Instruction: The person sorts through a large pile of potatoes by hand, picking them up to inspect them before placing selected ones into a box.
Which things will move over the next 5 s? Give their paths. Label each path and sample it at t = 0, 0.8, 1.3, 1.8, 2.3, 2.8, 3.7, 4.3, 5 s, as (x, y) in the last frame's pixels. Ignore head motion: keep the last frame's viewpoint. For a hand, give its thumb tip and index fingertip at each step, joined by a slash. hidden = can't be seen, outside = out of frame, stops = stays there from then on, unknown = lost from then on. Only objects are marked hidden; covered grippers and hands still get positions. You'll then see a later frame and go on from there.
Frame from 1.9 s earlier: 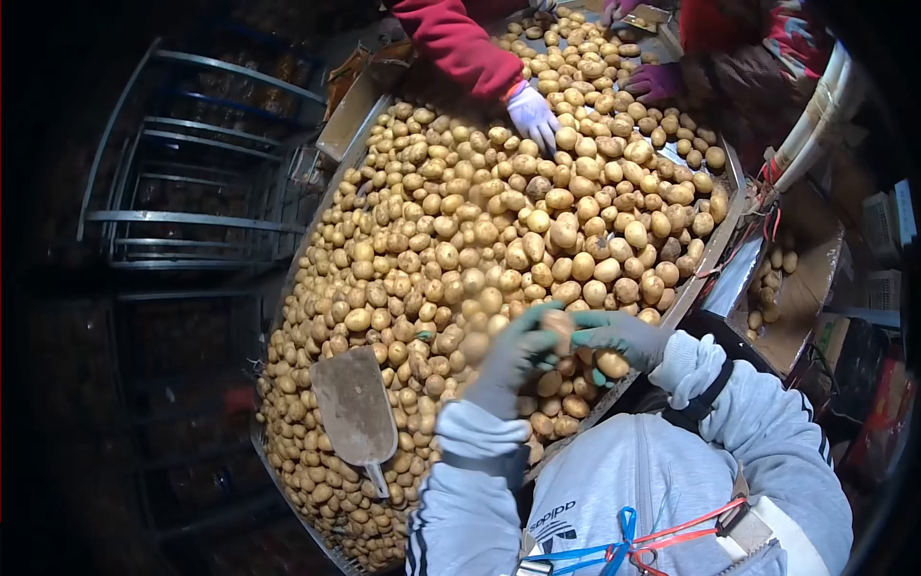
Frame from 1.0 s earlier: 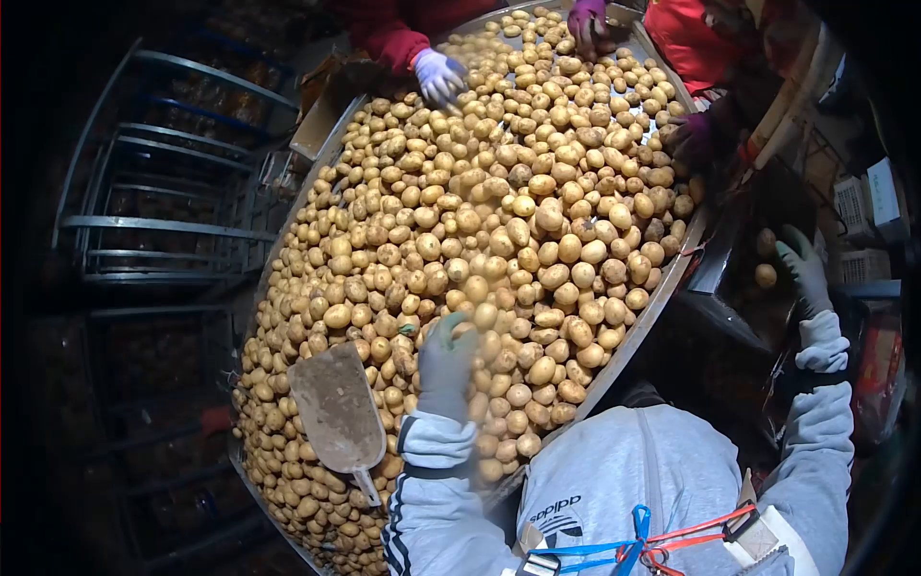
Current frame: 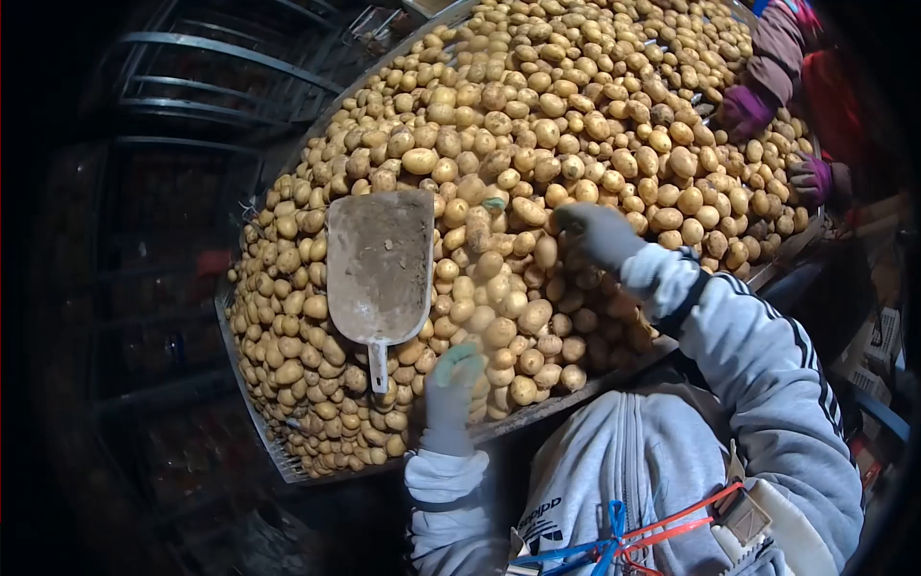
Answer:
yellow potato: (517, 265) (525, 309) (736, 296) hidden hidden hidden hidden hidden hidden
oblong potato: (530, 212) (589, 293) (749, 332) hidden hidden hidden hidden hidden hidden
yellow potato: hidden hidden hidden hidden hidden hidden (516, 199) (600, 248) (695, 318)
left hand: (478, 361)/(479, 350) (511, 280)/(519, 266) (746, 295)/(744, 274) (524, 244)/(521, 228) (520, 282)/(515, 267) (605, 225)/(597, 203) (494, 318)/(503, 305) (617, 278)/(587, 246) (532, 233)/(513, 220)
right hand: (560, 249)/(555, 230) (577, 269)/(566, 277) (743, 302)/(723, 290) (801, 278)/(797, 265) (581, 305)/(576, 291) (642, 215)/(643, 228) (526, 210)/(521, 194) (598, 258)/(573, 270) (679, 279)/(666, 290)

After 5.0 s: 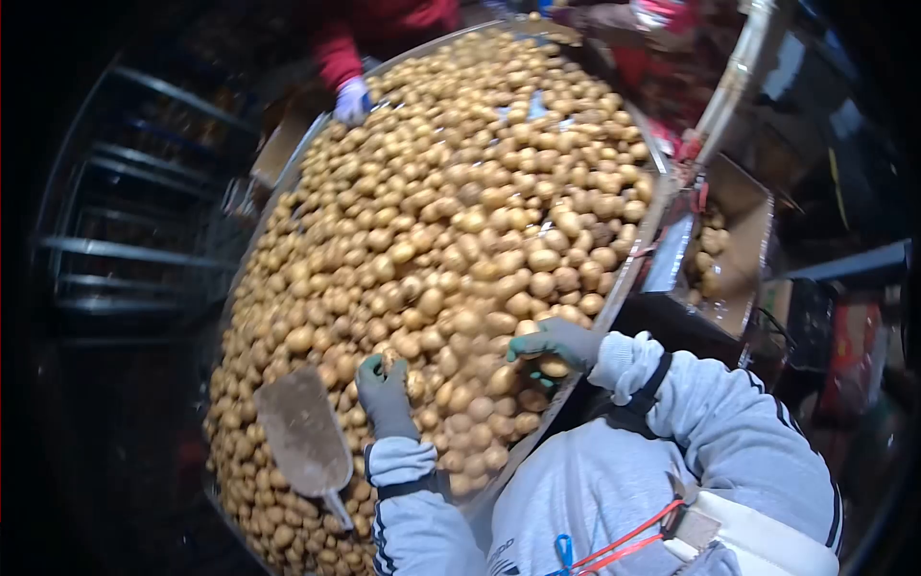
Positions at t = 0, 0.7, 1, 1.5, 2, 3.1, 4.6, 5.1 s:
grey plastic scoop: (305, 433) (305, 433) (305, 433) (305, 433) (305, 433) (305, 433) (263, 468) (242, 473)
yellow potato: hidden hidden hidden (383, 364) (387, 365) (565, 333) hidden hidden
left hand: (402, 361)/(384, 356) (403, 386)/(385, 378) (429, 385)/(412, 370) (388, 369)/(372, 356) (377, 360)/(380, 352) (507, 391)/(495, 354) (295, 511)/(293, 510) (333, 536)/(321, 528)
right hand: (517, 346)/(517, 358) (686, 238)/(684, 222) (437, 327)/(433, 315) (416, 366)/(414, 357) (422, 370)/(424, 363) (571, 336)/(561, 327) (460, 351)/(456, 350) (386, 445)/(384, 435)

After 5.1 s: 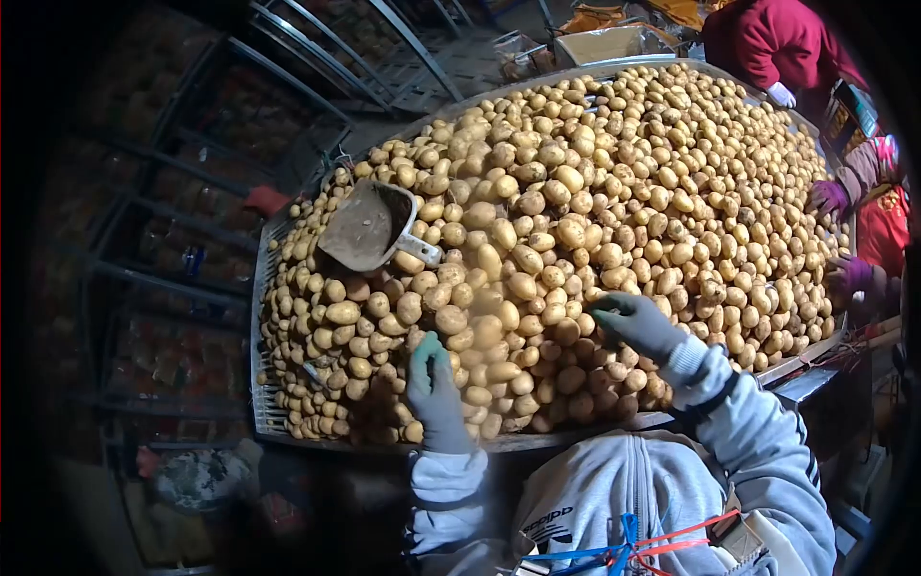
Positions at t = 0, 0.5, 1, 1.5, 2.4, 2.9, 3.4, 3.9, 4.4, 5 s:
yellow potato: hidden (442, 364) (539, 342) (780, 359) hidden hidden hidden hidden hidden hidden
yellow potato: hidden hidden (582, 372) (781, 391) hidden hidden hidden hidden hidden hidden
yellow potato: hidden hidden hidden hidden hidden (731, 312) (690, 332) (774, 361) (827, 382) hidden
left hand: (436, 354)/(429, 337) (451, 370)/(439, 347) (536, 354)/(528, 321) (660, 362)/(659, 336) (618, 373)/(616, 353) (542, 323)/(532, 303) (491, 342)/(477, 324) (603, 359)/(590, 314) (590, 308)/(580, 284) (654, 322)/(650, 301)
right hand: (599, 317)/(592, 308) (517, 289)/(512, 280) (580, 336)/(557, 350) (793, 355)/(774, 356) (710, 298)/(713, 275) (730, 289)/(717, 294) (689, 311)/(674, 302) (608, 337)/(597, 334) (834, 381)/(829, 375) (709, 280)/(698, 273)

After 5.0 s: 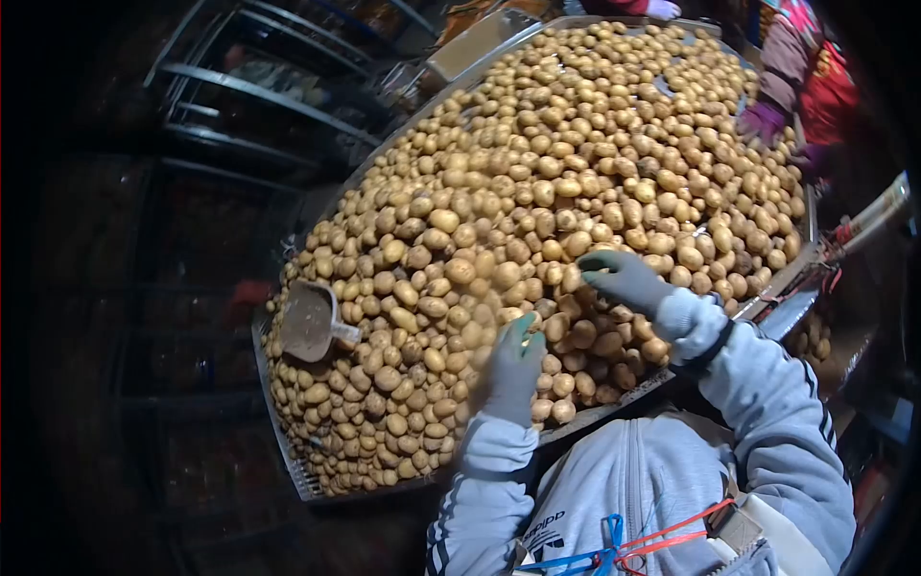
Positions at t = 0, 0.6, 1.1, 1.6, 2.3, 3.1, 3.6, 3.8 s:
yellow potato: hidden (383, 379) (534, 340) (826, 321) hidden hidden hidden hidden
yellow potato: hidden (487, 291) (570, 347) (823, 361) hidden hidden hidden hidden
yellow potato: hidden hidden hidden hidden hidden (517, 249) (608, 336) (769, 332)
yellow potato: hidden hidden hidden hidden hidden hidden (584, 328) (757, 308)
left hand: (540, 337)/(533, 317) (389, 383)/(366, 376) (548, 350)/(522, 316) (510, 318)/(497, 299) (491, 325)/(469, 296) (442, 253)/(414, 239) (580, 330)/(573, 296) (478, 286)/(468, 275)
right hand: (586, 275)/(580, 268) (473, 282)/(471, 283) (539, 324)/(532, 335) (836, 319)/(829, 314) (490, 226)/(488, 216) (511, 232)/(509, 240) (583, 300)/(574, 321) (771, 289)/(754, 296)

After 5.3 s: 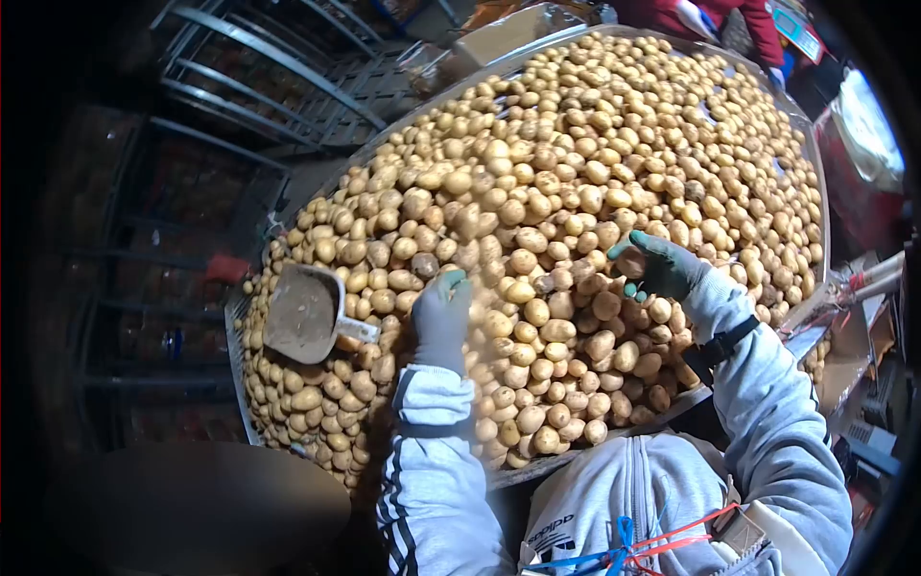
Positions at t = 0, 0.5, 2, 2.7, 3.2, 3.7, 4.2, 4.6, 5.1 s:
yellow potato: (629, 264) (694, 332) hidden hidden hidden hidden hidden hidden hidden
blemished potato: hidden hidden hidden hidden (491, 322) (445, 387) (447, 379) stops
left hand: (469, 285)/(463, 276) (538, 264)/(520, 252) (486, 343)/(484, 327) (551, 246)/(518, 226) (478, 333)/(488, 301) (448, 379)/(460, 363) (442, 362)/(459, 350) stops
right hand: (632, 238)/(616, 256) (685, 331)/(669, 304) (643, 295)/(636, 278) (605, 315)/(602, 298) (538, 258)/(524, 252) (484, 254)/(485, 247) (485, 257)/(488, 247) (483, 258)/(487, 243) (481, 273)/(479, 250)

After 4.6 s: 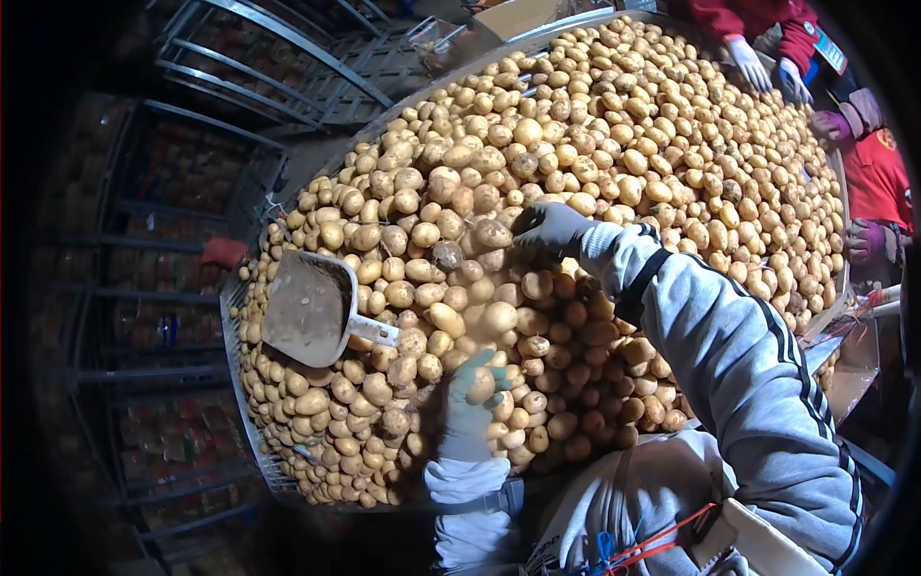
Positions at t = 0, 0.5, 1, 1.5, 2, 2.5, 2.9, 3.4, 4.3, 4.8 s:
blemished potato: (479, 384) (481, 383) (483, 373) (681, 346) (817, 399) hidden hidden hidden hidden hidden
round potato: hidden hidden (589, 264) (741, 361) (802, 434) hidden hidden hidden hidden hidden
yellow potato: hidden hidden hidden hidden hidden hidden (585, 292) (616, 297) (704, 348) (772, 394)
dirty potato: hidden hidden hidden hidden hidden hidden hidden hidden (678, 314) (717, 346)
left hand: (469, 367)/(488, 353) (468, 366)/(490, 352) (470, 353)/(487, 340) (690, 319)/(695, 322) (816, 406)/(814, 386) (702, 363)/(700, 353) (478, 371)/(477, 350) (516, 271)/(497, 252) (672, 284)/(664, 304) (719, 311)/(720, 330)
right hand: (517, 250)/(519, 233) (514, 266)/(510, 239) (590, 242)/(572, 251) (734, 352)/(731, 347) (815, 399)/(805, 387) (821, 346)/(815, 338) (587, 310)/(579, 276) (617, 283)/(602, 281) (697, 294)/(675, 318) (726, 350)/(716, 342)

